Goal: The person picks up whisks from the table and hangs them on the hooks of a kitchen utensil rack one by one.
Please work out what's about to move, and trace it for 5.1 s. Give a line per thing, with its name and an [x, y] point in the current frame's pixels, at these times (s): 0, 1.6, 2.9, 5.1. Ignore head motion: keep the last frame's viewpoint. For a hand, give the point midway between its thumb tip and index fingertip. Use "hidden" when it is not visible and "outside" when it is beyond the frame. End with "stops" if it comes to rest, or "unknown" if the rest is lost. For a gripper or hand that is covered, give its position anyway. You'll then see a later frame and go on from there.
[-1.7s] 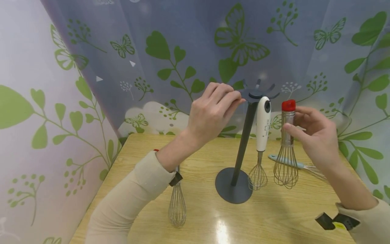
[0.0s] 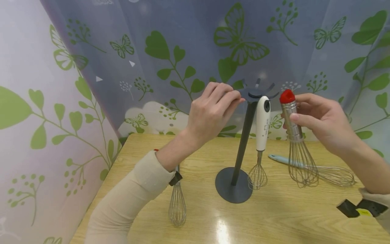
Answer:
steel whisk with red cap: [296, 138] [300, 136] [283, 137] [256, 144]
right hand: [284, 111] [280, 110] [271, 114] [261, 116]

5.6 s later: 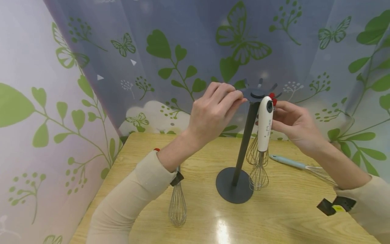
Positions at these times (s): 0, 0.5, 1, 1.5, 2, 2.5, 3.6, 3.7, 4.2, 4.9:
right hand: [262, 117] [262, 117] [267, 119] [273, 121] [276, 125] [277, 130] [278, 139] [279, 139] [280, 144] [279, 149]

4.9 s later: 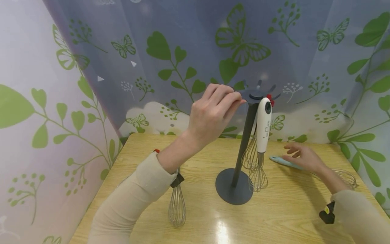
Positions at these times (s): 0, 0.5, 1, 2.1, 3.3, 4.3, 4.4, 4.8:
whisk with light blue handle: [302, 168] [298, 167] [305, 168] [307, 169] [304, 165] [299, 161] [299, 160] [296, 159]
right hand: [279, 150] [278, 152] [275, 155] [274, 158] [275, 151] [274, 145] stops

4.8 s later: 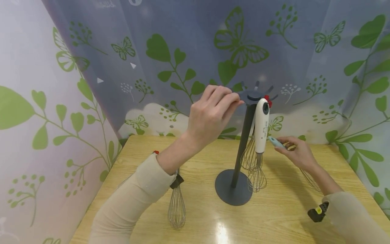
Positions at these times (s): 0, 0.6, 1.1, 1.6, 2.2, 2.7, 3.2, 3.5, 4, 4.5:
whisk with light blue handle: [294, 159] [291, 157] [288, 155] [283, 152] [276, 148] [273, 144] [271, 141] [271, 140] [270, 137] [271, 134]
right hand: [272, 143] [271, 138] [271, 135] [268, 132] [267, 126] [267, 122] [268, 118] [269, 117] [269, 114] [269, 109]

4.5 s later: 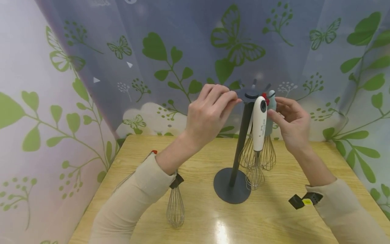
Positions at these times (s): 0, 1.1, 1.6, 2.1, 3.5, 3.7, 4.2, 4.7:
whisk with light blue handle: [268, 131] [269, 124] [270, 123] [271, 122] [275, 121] [275, 121] [274, 123] [271, 125]
right hand: [266, 107] [269, 100] [268, 98] [268, 97] [268, 98] [267, 97] [265, 100] [264, 102]

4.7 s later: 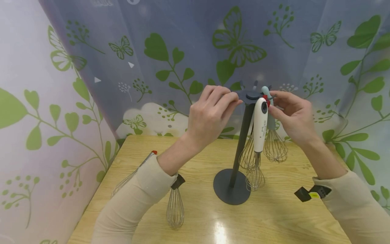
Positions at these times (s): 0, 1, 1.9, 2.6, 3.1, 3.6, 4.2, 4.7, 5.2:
whisk with light blue handle: [272, 126] [267, 128] [263, 121] [264, 90] stops
right hand: [265, 103] [261, 106] [260, 107] [264, 105] [273, 99] [271, 98] [269, 98] [267, 98] [264, 98]

